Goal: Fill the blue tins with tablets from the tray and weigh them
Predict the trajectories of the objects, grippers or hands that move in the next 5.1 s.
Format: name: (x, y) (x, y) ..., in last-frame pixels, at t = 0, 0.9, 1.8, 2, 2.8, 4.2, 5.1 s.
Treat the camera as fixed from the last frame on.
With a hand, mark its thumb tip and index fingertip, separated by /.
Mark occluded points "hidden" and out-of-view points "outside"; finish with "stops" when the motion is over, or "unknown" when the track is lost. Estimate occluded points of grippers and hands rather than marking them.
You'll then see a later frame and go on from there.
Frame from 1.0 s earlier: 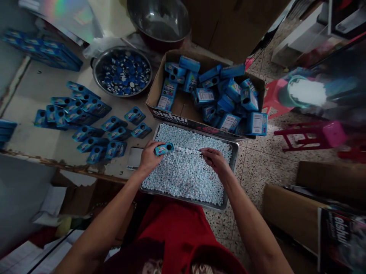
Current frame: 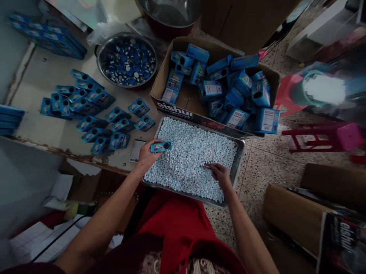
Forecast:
narrow metal scoop: (188, 145) (190, 149) (195, 152) (191, 149) (224, 162) hidden (162, 159)
blue tin: (161, 146) (171, 147) (164, 145) (169, 146) (171, 153) (89, 164) (160, 154)
left hand: (160, 153)/(162, 143) (167, 155)/(173, 145) (160, 153)/(165, 143) (166, 153)/(173, 144) (170, 162)/(171, 151) (75, 174)/(63, 167) (157, 163)/(159, 153)

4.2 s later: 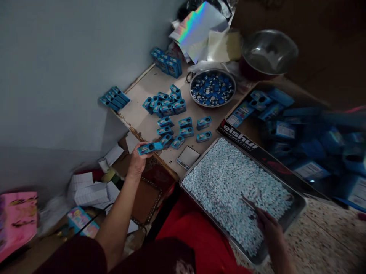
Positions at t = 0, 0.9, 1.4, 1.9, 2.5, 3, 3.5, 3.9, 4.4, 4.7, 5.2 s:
narrow metal scoop: hidden (227, 176) (287, 222) (244, 172) (264, 189) (296, 191) (268, 183) (253, 178) (243, 191) (242, 180) (253, 179)
blue tin: (149, 148) (205, 166) (187, 148) (163, 125) stops
blue tin: (282, 129) (282, 129) (282, 129) (282, 129) (282, 129) (272, 135) (240, 170) (234, 173) (217, 168) (218, 170) (228, 172)
left hand: (153, 154)/(148, 145) (208, 174)/(213, 167) unknown

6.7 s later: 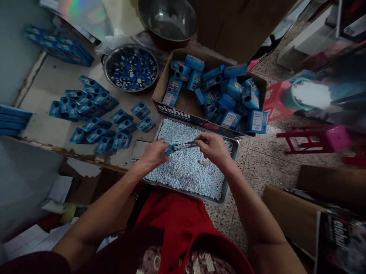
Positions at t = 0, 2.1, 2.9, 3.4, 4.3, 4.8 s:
narrow metal scoop: (185, 145) (198, 161) (204, 144) (203, 146) (190, 145) (189, 145)
blue tin: (169, 149) (78, 134) stops
blue tin: hidden hidden (180, 141) (182, 143) (169, 143) (173, 145)
right hand: (197, 141)/(195, 143) (201, 163)/(200, 165) (219, 145)/(217, 147) (214, 148)/(210, 148) (203, 145)/(202, 146) (202, 144)/(200, 146)

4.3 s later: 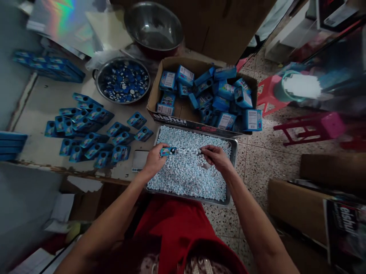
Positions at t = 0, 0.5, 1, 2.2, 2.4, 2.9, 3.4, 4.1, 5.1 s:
narrow metal scoop: (189, 151) (188, 153) hidden (209, 158) (193, 157) (185, 155) (187, 155) (192, 154) (194, 154)
blue tin: (168, 151) (172, 153) (161, 158) (167, 155) (156, 155) (163, 155) (173, 155) (161, 154) (159, 162)
left hand: (163, 158)/(168, 148) (168, 159)/(174, 150) (157, 165)/(161, 155) (164, 162)/(168, 152) (154, 164)/(158, 153) (158, 162)/(163, 153) (169, 162)/(175, 152) (161, 162)/(162, 152) (160, 168)/(156, 159)

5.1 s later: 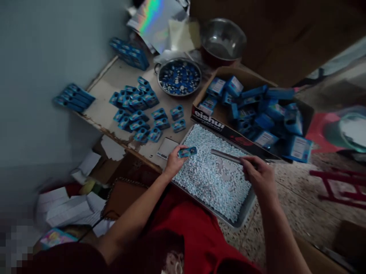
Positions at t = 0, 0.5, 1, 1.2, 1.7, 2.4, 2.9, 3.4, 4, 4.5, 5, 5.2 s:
narrow metal scoop: (226, 156) (225, 170) (243, 169) (244, 177) (216, 167) (223, 142) (250, 172) (220, 153) (220, 151) (234, 163) (209, 159) (214, 154)
blue tin: (187, 152) (143, 137) stops
blue tin: (206, 108) (206, 108) (212, 110) (212, 107) (199, 132) (210, 140) (211, 140) (192, 143) (199, 148) (197, 148) (185, 148) (192, 148)
left hand: (187, 158)/(186, 149) (149, 143)/(141, 137) (219, 104)/(223, 102) (209, 107)/(216, 104) (202, 133)/(201, 126) (207, 143)/(209, 137) (207, 147)/(215, 143) (193, 142)/(198, 138) (197, 148)/(202, 144) (196, 150)/(199, 144) (184, 149)/(187, 144) (190, 149)/(194, 144)
right hand: (240, 161)/(239, 160) (236, 176)/(235, 175) (258, 178)/(250, 174) (258, 182)/(252, 182) (222, 167)/(218, 169) (233, 145)/(227, 144) (265, 180)/(261, 178) (223, 154)/(220, 156) (235, 153)/(230, 153) (249, 171)/(245, 169) (220, 161)/(217, 162) (228, 159)/(225, 159)

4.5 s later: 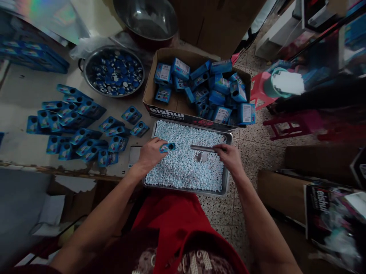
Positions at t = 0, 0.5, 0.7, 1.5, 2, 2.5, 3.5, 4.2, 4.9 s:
narrow metal scoop: (203, 148) (183, 152) (184, 147) (210, 145) (187, 148) (193, 150) hidden hidden hidden
blue tin: (168, 147) (157, 151) (163, 148) (169, 146) (158, 150) (175, 150) (130, 172) hidden hidden
bunch of blue tins: (108, 138) (108, 138) (108, 138) (108, 138) (108, 138) (108, 138) (108, 138) (108, 138) (79, 119)
left hand: (166, 151)/(167, 144) (154, 154)/(156, 148) (160, 152)/(162, 145) (170, 150)/(168, 142) (159, 154)/(159, 146) (174, 154)/(175, 147) (133, 174)/(125, 170) unknown
right hand: (216, 151)/(213, 150) (192, 150)/(191, 151) (197, 147)/(196, 147) (219, 146)/(218, 146) (198, 147)/(196, 147) (205, 146)/(202, 147) unknown

